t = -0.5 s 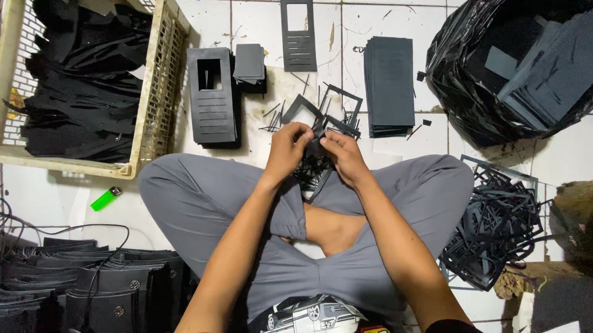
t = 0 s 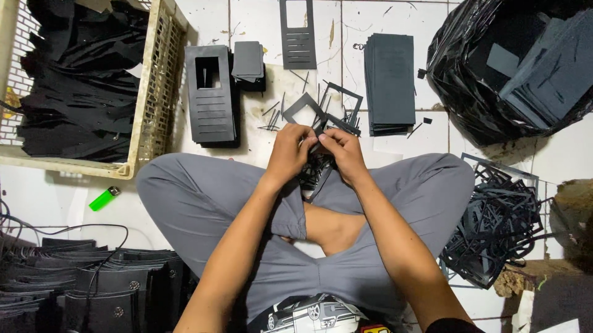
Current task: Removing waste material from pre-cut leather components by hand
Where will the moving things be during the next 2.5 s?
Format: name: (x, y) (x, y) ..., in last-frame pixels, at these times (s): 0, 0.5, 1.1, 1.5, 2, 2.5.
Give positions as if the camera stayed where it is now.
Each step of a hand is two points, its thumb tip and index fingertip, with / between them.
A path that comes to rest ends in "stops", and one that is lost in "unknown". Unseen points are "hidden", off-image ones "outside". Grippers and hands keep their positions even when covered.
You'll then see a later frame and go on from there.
left hand: (317, 139)/(314, 139) (318, 138)/(318, 139) (290, 121)/(300, 129) (304, 132)/(307, 137) (303, 130)/(308, 134) (300, 131)/(304, 133)
right hand: (321, 137)/(320, 138) (330, 132)/(326, 133) (343, 128)/(341, 130) (333, 135)/(334, 129) (304, 143)/(308, 131) (310, 143)/(311, 143)

